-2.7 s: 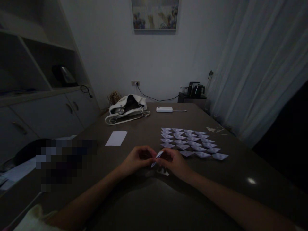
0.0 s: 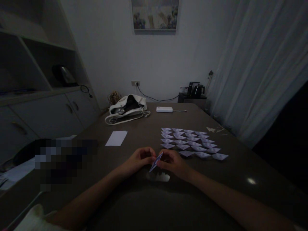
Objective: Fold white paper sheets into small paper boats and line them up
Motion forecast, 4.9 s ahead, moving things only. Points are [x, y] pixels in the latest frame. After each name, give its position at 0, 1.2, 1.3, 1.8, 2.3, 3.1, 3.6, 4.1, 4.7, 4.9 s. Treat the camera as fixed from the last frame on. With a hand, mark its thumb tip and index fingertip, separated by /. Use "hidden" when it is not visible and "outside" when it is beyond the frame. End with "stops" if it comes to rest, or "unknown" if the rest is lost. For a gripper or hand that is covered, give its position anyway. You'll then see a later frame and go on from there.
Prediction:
small white paper boat: [156, 162] [156, 161] [156, 161] [156, 157] [155, 153] [153, 154] [153, 153] [154, 154] [156, 155] [156, 156]
left hand: [157, 159]/[154, 158] [157, 157]/[154, 158] [157, 157]/[154, 158] [155, 157]/[154, 157] [152, 155]/[154, 155] [151, 154]/[152, 155] [151, 153]/[152, 154] [151, 154]/[152, 156] [153, 157]/[155, 156] [153, 157]/[155, 155]
right hand: [155, 164]/[157, 162] [156, 163]/[158, 162] [156, 163]/[158, 162] [156, 158]/[159, 158] [160, 155]/[157, 155] [161, 156]/[155, 154] [161, 156]/[154, 152] [161, 153]/[156, 154] [158, 155]/[158, 157] [157, 155]/[159, 156]

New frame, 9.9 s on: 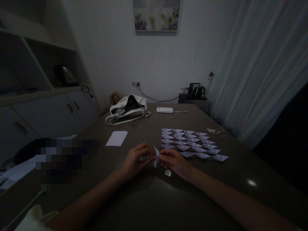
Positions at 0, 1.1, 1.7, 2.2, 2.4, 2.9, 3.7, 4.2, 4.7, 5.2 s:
left hand: [154, 157]/[154, 156] [158, 169]/[158, 147] [156, 156]/[158, 156] [154, 155]/[156, 152] [154, 155]/[156, 154] [150, 149]/[153, 150] [150, 151]/[152, 151] [148, 154]/[154, 151] [147, 154]/[151, 154] [151, 154]/[154, 155]
right hand: [159, 157]/[158, 158] [159, 156]/[160, 157] [158, 158]/[159, 158] [153, 168]/[157, 158] [152, 172]/[158, 159] [158, 159]/[159, 156] [162, 157]/[162, 156] [163, 157]/[161, 156] [163, 157]/[161, 155] [157, 184]/[155, 184]

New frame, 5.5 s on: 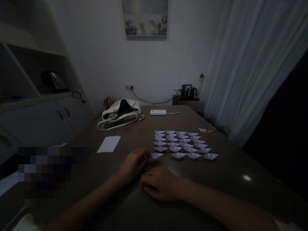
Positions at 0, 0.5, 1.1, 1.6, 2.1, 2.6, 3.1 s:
small white paper boat: [155, 156] [162, 153] [163, 155] stops
left hand: [147, 158]/[149, 158] [154, 154]/[157, 155] [155, 156]/[157, 156] [155, 156]/[157, 156] [155, 155]/[158, 155] [154, 154]/[157, 153] [145, 146]/[147, 145]

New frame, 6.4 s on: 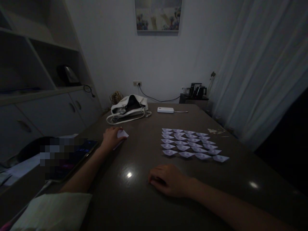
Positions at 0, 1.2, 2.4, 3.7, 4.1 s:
white paper sheet: [120, 137] [121, 135] [138, 132] [153, 157] [158, 160]
left hand: [125, 136]/[123, 131] [118, 132]/[124, 125] [136, 135]/[135, 136] [149, 159]/[152, 153] [154, 164]/[157, 157]
right hand: [153, 183]/[150, 184] [153, 183]/[151, 184] [154, 183]/[151, 184] [161, 157]/[166, 155] [163, 157]/[165, 154]

